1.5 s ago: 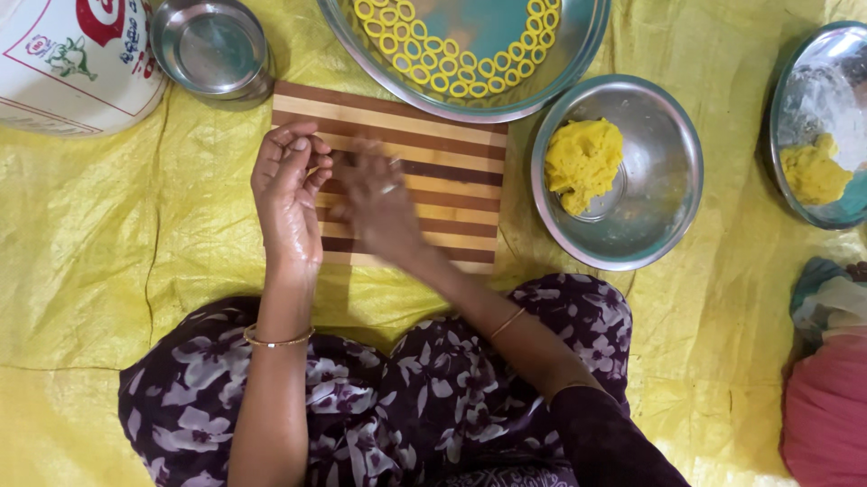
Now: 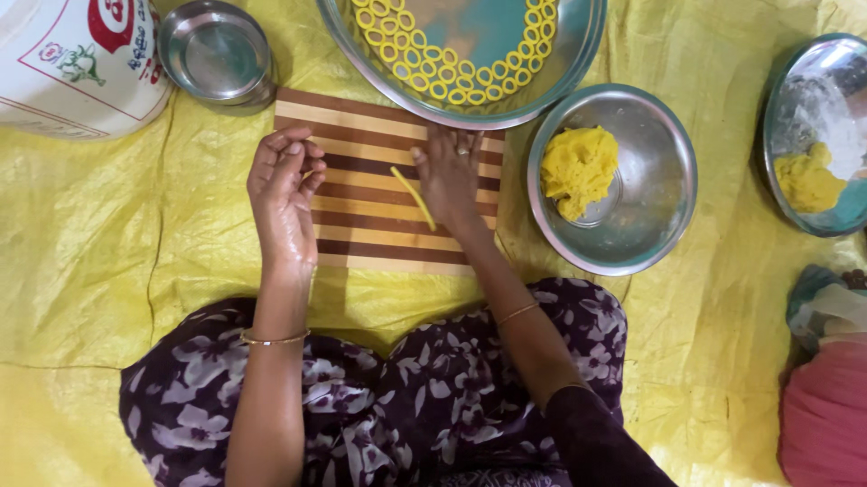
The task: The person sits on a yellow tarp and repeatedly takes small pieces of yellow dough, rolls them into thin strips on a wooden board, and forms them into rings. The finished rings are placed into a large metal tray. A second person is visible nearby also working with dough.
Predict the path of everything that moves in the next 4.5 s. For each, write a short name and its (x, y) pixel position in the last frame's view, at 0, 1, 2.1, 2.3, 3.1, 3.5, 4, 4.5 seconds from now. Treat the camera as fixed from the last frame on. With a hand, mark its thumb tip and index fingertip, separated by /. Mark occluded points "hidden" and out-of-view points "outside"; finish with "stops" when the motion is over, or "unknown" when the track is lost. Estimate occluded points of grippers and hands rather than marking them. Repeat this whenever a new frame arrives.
thin yellow dough strip: (415, 198) hidden hidden (422, 185) (437, 175) (436, 174) (418, 144) (452, 188)
right hand: (408, 149)/(427, 113) (343, 203)/(340, 155) (338, 202)/(332, 156) (396, 153)/(402, 108) (437, 130)/(420, 116) (423, 134)/(416, 124) (422, 151)/(417, 135) (471, 201)/(470, 188)

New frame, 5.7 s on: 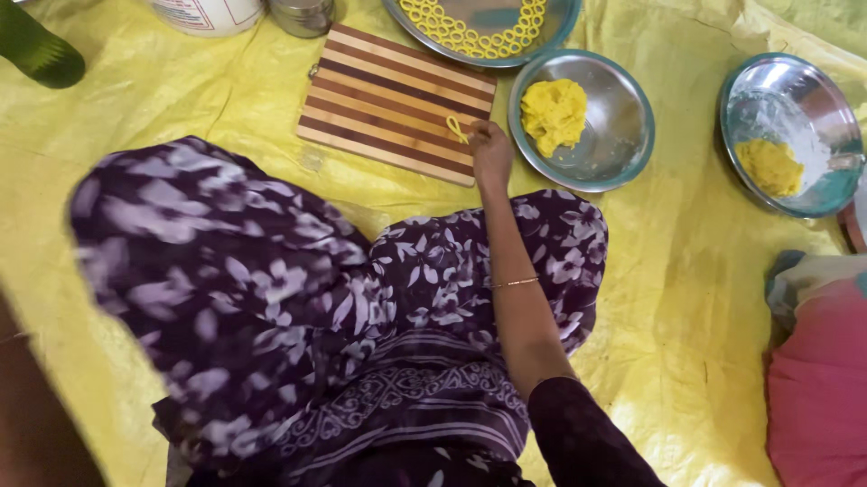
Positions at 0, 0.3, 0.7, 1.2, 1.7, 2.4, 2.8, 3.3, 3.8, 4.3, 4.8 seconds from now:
thin yellow dough strip: (458, 129) (464, 129) (471, 113) (471, 113) (471, 113) hidden hidden hidden hidden hidden hidden
left hand: outside outside (493, 251)/(480, 234) (492, 180)/(500, 182) (394, 111)/(395, 104) (265, 48)/(271, 44) (291, 53)/(299, 52) (300, 58)/(308, 60) (306, 57)/(314, 58) (309, 58)/(317, 60) (313, 59)/(321, 61)
right hand: (471, 135)/(474, 126) (464, 133)/(461, 125) (456, 142)/(450, 136) (427, 134)/(422, 127) (476, 138)/(475, 134) (424, 93)/(443, 65) (424, 89)/(446, 65) (402, 95)/(422, 70) (382, 104)/(403, 76) (359, 107)/(374, 77) (418, 86)/(449, 73)

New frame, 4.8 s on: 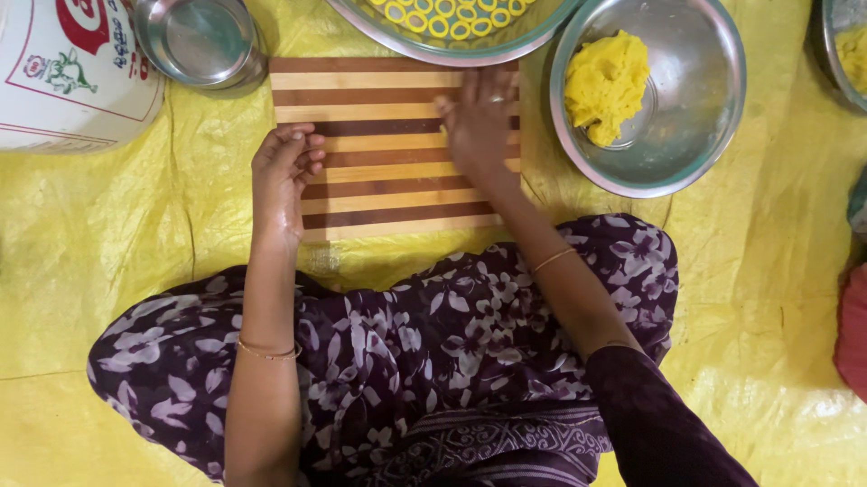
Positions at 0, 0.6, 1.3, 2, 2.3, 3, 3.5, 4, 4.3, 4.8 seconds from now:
thin yellow dough strip: hidden hidden (461, 129) hidden hidden hidden (465, 131) (480, 147) (475, 142) (483, 122)
right hand: (434, 103)/(468, 64) (413, 117)/(443, 70) (462, 72)/(501, 49) (384, 118)/(410, 75) (439, 85)/(457, 51) (419, 114)/(434, 68) (431, 169)/(474, 123) (413, 178)/(455, 129) (412, 178)/(447, 124) (472, 146)/(510, 106)

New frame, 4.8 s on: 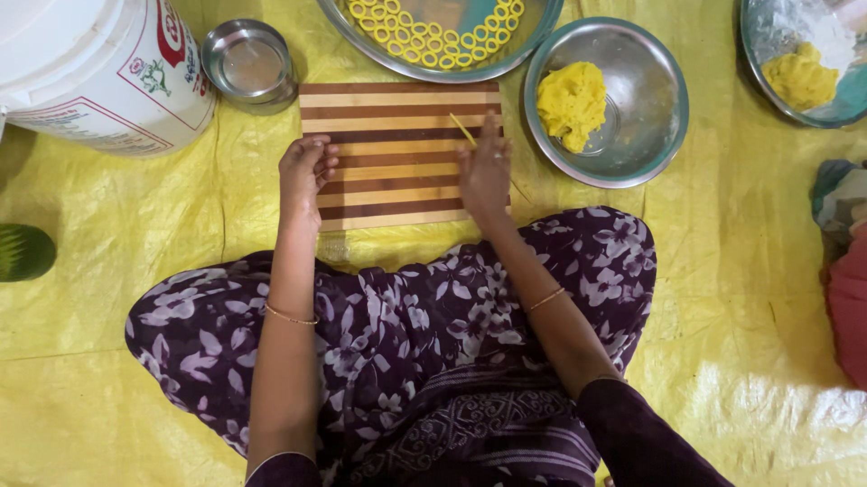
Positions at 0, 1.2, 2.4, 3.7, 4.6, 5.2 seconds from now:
thin yellow dough strip: (469, 135) (434, 134) (455, 130) (467, 156) (473, 145) (476, 141)
right hand: (459, 145)/(488, 116) (413, 180)/(442, 138) (439, 157)/(467, 122) (467, 162)/(495, 132) (474, 159)/(502, 128) (475, 147)/(503, 120)

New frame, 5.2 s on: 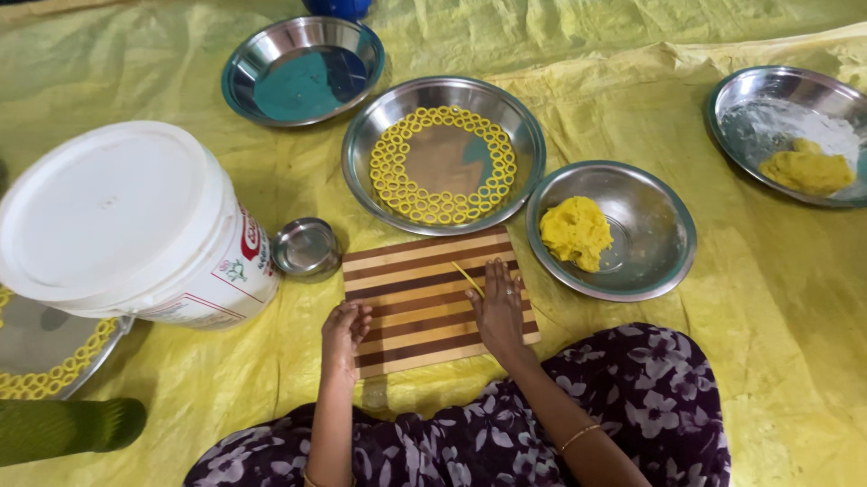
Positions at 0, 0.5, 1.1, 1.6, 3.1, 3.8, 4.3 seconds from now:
thin yellow dough strip: (473, 283) (469, 287) (460, 275) (452, 266) (454, 266) (463, 283) (475, 287)
left hand: (352, 307)/(361, 304) (365, 297)/(367, 292) (359, 290)/(365, 283) (355, 287)/(362, 282) (355, 289)/(361, 283) (352, 293)/(358, 289) (358, 301)/(365, 297)
right hand: (472, 288)/(494, 262) (460, 243)/(483, 221) (445, 243)/(469, 225) (455, 238)/(480, 220) (458, 240)/(481, 220) (486, 290)/(495, 282) (497, 297)/(504, 290)

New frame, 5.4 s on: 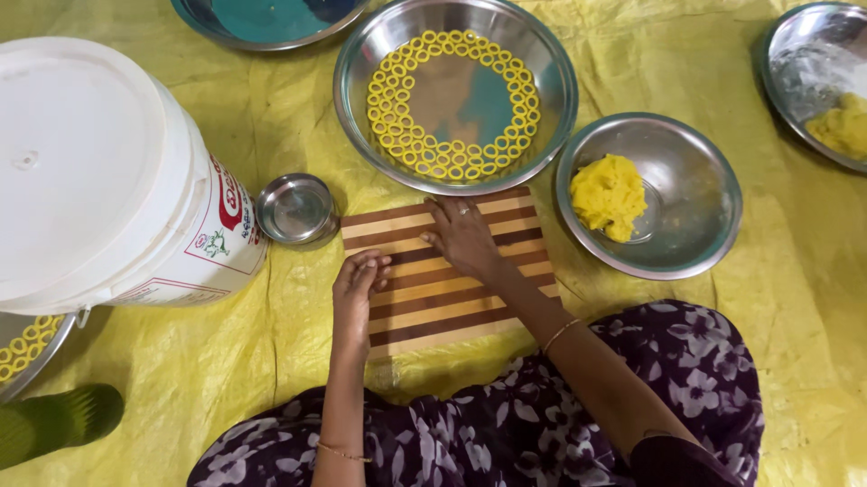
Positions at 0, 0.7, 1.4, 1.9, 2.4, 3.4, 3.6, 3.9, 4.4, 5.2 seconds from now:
thin yellow dough strip: hidden hidden hidden hidden hidden hidden hidden hidden (479, 259) (492, 290)
left hand: (371, 258)/(380, 254) (372, 256)/(379, 249) (368, 260)/(376, 254) (370, 261)/(377, 255) (369, 260)/(378, 255) (371, 256)/(381, 252) (369, 258)/(379, 253) (373, 259)/(382, 252) (375, 261)/(383, 254) (460, 292)/(463, 279)
right hand: (424, 233)/(431, 199) (401, 263)/(396, 220) (396, 278)/(392, 232) (388, 303)/(385, 262) (396, 277)/(389, 249) (394, 256)/(391, 214) (402, 241)/(401, 201) (384, 286)/(371, 248) (498, 262)/(500, 247) (499, 289)/(494, 282)

